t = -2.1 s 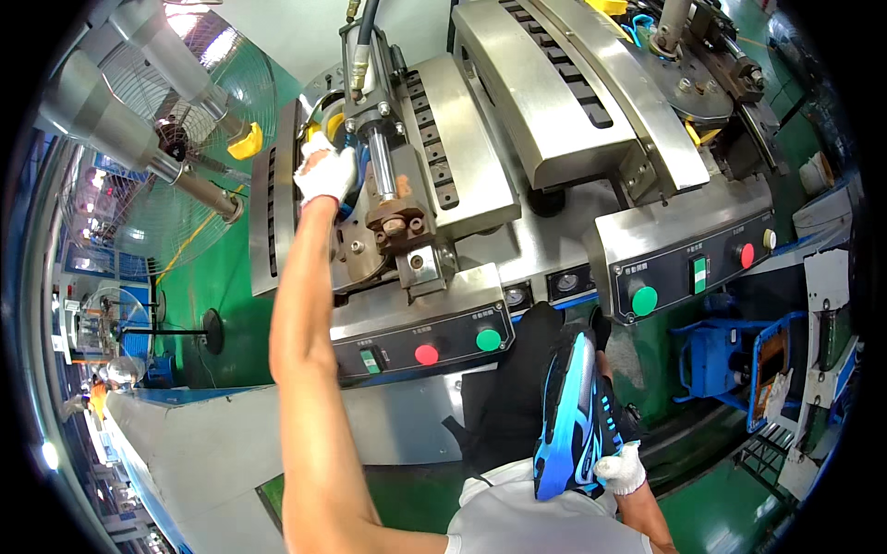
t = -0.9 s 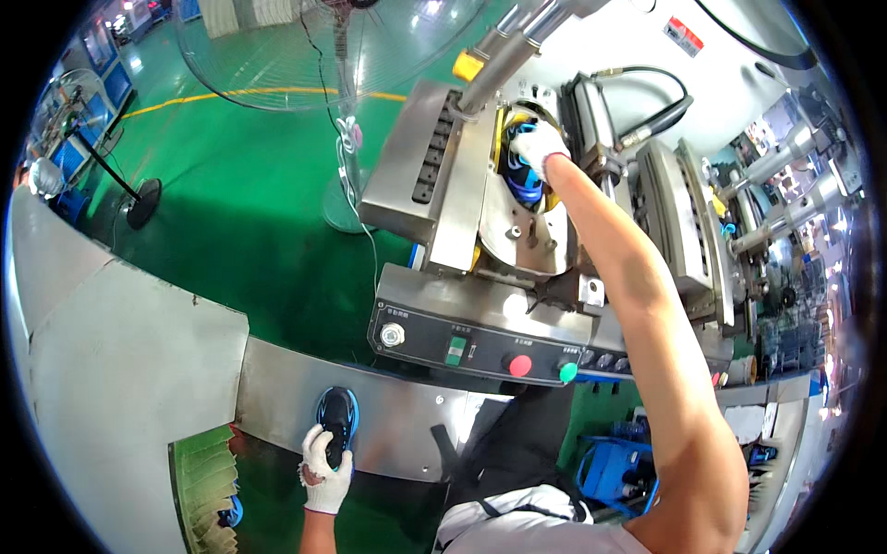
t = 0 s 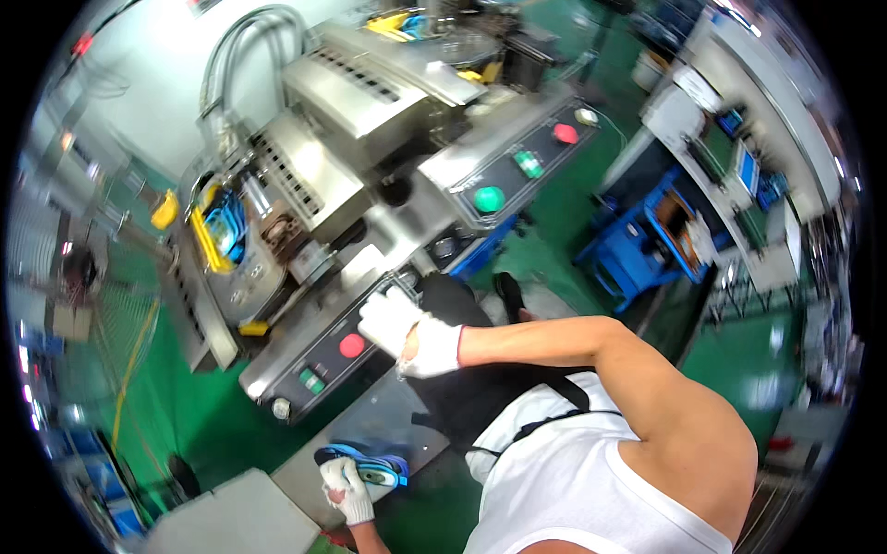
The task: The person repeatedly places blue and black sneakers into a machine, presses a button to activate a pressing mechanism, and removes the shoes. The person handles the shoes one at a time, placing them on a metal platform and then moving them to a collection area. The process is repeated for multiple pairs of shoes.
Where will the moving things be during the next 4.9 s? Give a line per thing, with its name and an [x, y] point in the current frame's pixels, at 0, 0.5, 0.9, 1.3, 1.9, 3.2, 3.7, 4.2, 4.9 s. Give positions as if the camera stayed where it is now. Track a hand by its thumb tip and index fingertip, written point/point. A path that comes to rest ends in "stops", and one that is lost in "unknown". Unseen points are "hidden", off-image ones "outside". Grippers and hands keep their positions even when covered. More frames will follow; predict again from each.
blue and black sneaker: [364, 467] [589, 284] [721, 154] hidden hidden [734, 131] stops
blue and black sneaker: [413, 24] [413, 24] [413, 24] [413, 24] [413, 24] [413, 24] [412, 80] [468, 47] [457, 310]
blue and black sneaker: outside outside outside outside outside [557, 280] [596, 244] [590, 201] [421, 77]
left hand: [349, 465]/[348, 465] [589, 289]/[588, 274] [634, 325]/[643, 284] [496, 368]/[485, 350] outside [514, 205]/[509, 145] [402, 58]/[382, 48] [428, 35]/[418, 16] [478, 372]/[486, 349]
right hand: [397, 362]/[366, 325] [551, 347]/[582, 286] [720, 157]/[729, 170] [721, 153]/[727, 172] [577, 270]/[578, 242] [575, 310]/[556, 279] [613, 277]/[608, 277] [610, 239]/[607, 229] [394, 73]/[404, 67]

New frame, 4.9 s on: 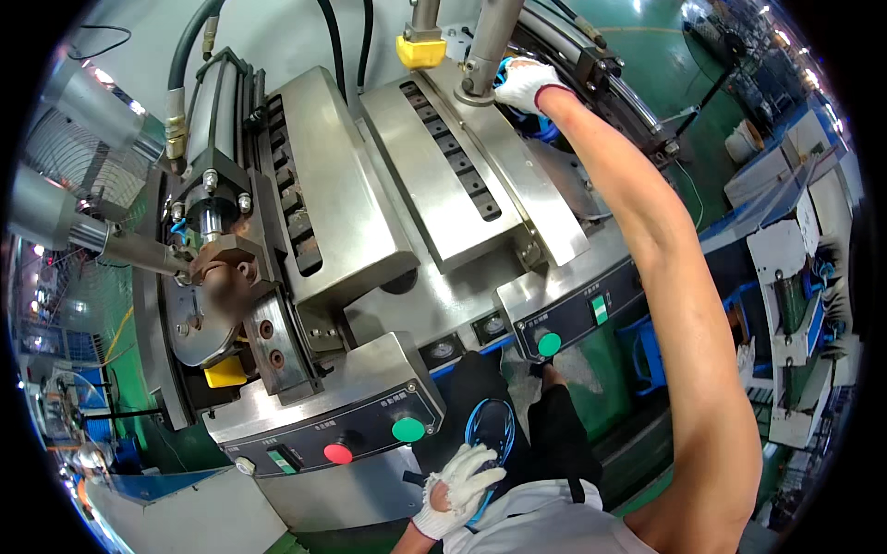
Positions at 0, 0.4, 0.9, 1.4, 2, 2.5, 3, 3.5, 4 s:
blue and black sneaker: [488, 446] [492, 451] [514, 474] [768, 483] hidden hidden hidden hidden hidden
blue and black sneaker: [529, 111] [532, 108] [540, 44] stops
left hand: [486, 484]/[502, 471] [485, 480]/[505, 467] [490, 464]/[506, 448] [715, 498]/[747, 487] [604, 474]/[622, 455] [369, 520]/[360, 518] outside outside [341, 536]/[337, 539]
right hand: [495, 93]/[509, 88] [510, 108]/[538, 94] [503, 374]/[524, 313] [671, 479]/[725, 460] [797, 383]/[797, 388] [650, 379]/[660, 367] [636, 366]/[644, 339] [572, 370]/[567, 338] [434, 515]/[407, 485]

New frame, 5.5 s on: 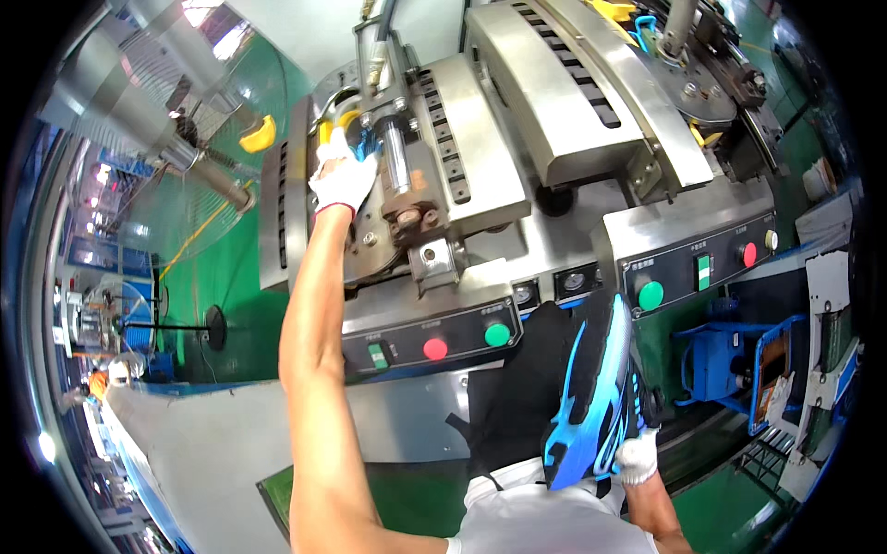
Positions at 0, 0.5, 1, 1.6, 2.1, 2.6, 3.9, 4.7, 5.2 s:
blue and black sneaker: [363, 145] [264, 237] [321, 438] [316, 424] [335, 446] [440, 474] hidden hidden hidden
blue and black sneaker: [596, 395] [571, 353] [338, 170] [380, 144] [357, 155] stops
left hand: [374, 152]/[334, 127] [250, 268]/[211, 243] [366, 445]/[343, 435] [375, 450]/[353, 441] [369, 449]/[347, 435] [422, 447]/[417, 436] [544, 423]/[542, 404] outside outside
right hand: [622, 434]/[619, 379] [589, 412]/[597, 371] [330, 143]/[336, 140] [367, 138]/[379, 127] [376, 341]/[367, 274] [505, 457]/[505, 395] [802, 321]/[813, 322] [641, 315]/[645, 282] [666, 308]/[673, 274]

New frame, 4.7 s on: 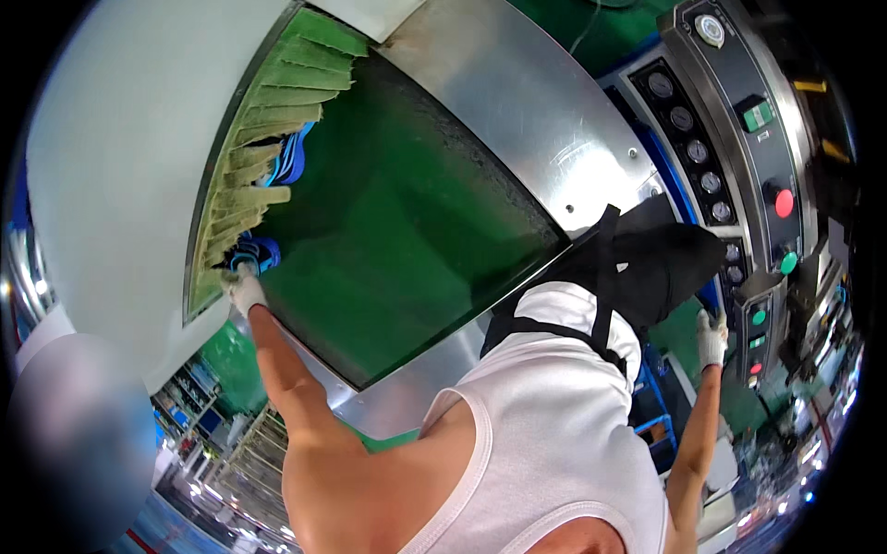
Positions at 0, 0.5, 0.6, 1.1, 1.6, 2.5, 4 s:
blue and black sneaker: hidden hidden hidden hidden hidden [833, 266] [733, 312]
blue and black sneaker: [251, 255] [263, 250] [274, 241] [483, 203] [721, 367] [672, 368] hidden
left hand: [241, 262]/[223, 272] [245, 246]/[231, 251] [260, 240]/[249, 247] [468, 213]/[451, 204] [783, 360]/[809, 348] [851, 277]/[854, 276] [678, 291]/[691, 302]
right hand: [704, 313]/[720, 304] [717, 334]/[733, 328] [713, 330]/[729, 322] [624, 281]/[652, 225] [689, 360]/[700, 334] [646, 381]/[627, 389] [789, 299]/[811, 306]

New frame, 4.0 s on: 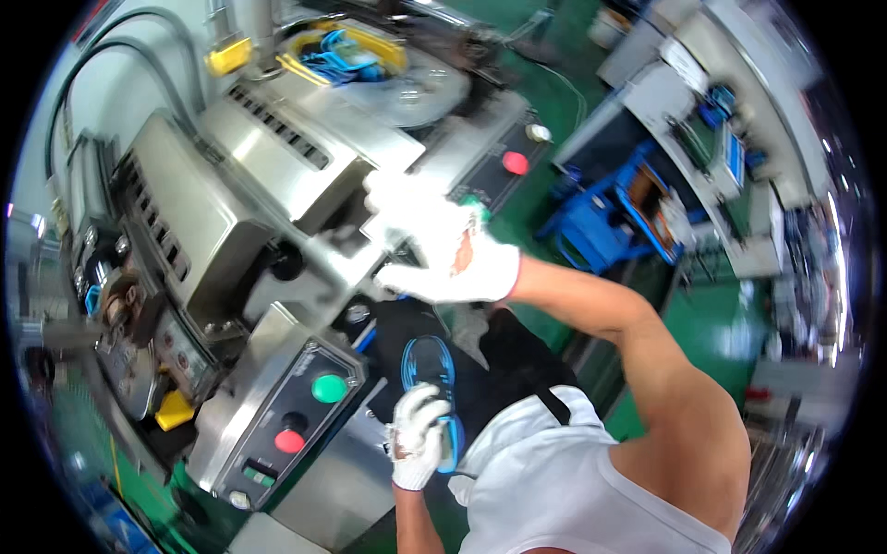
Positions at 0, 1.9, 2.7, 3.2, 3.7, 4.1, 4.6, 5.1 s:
blue and black sneaker: [94, 298] [94, 298] [94, 298] [94, 298] [152, 299] [131, 299] [273, 546] [307, 534]
blue and black sneaker: outside outside outside [387, 488] [496, 324] [502, 332] [225, 355] [168, 267]
left hand: [439, 423]/[446, 406] [433, 459]/[428, 455] outside [411, 522]/[364, 500] [153, 289]/[118, 285] [121, 288]/[97, 287] [308, 526]/[284, 529] [361, 509]/[341, 515]
right hand: [386, 264]/[374, 191] [627, 248]/[631, 235] [511, 266]/[500, 240] [395, 442]/[394, 449] [504, 326]/[477, 347] [542, 338]/[513, 325] [265, 358]/[256, 340] [152, 269]/[154, 236]

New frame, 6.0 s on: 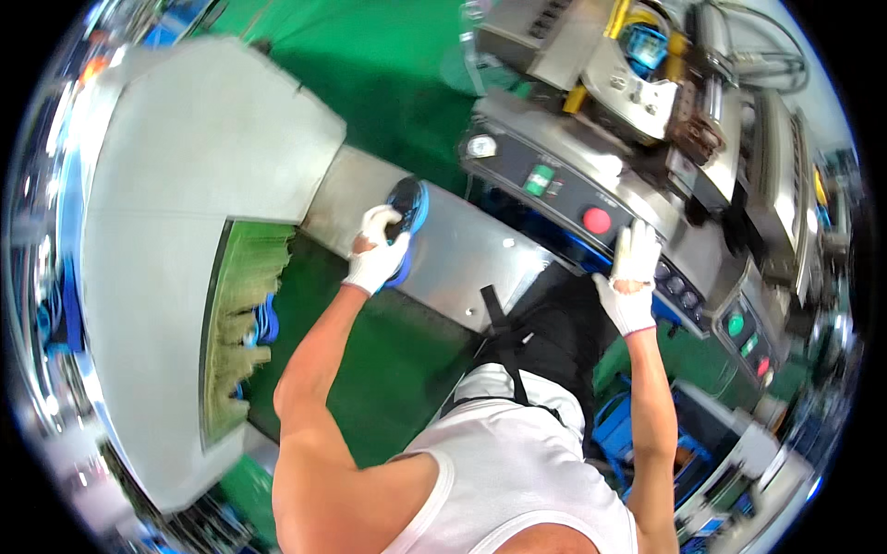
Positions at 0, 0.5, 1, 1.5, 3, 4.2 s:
blue and black sneaker: [402, 226] [733, 451] [724, 500] hidden [763, 495] hidden
blue and black sneaker: [816, 219] [816, 219] [816, 219] [816, 219] [816, 219] [797, 237]
blue and black sneaker: [263, 321] [263, 321] [263, 321] [263, 321] [540, 314] [604, 395]
left hand: [404, 234]/[396, 220] [620, 354]/[634, 340] [647, 500]/[684, 503] [556, 352]/[572, 325] [533, 358]/[542, 304] [808, 201]/[811, 193]
right hand: [598, 276]/[627, 228] [558, 396]/[616, 355] [725, 495]/[711, 519] [724, 482]/[715, 488] [584, 345]/[590, 314] [626, 431]/[631, 419]

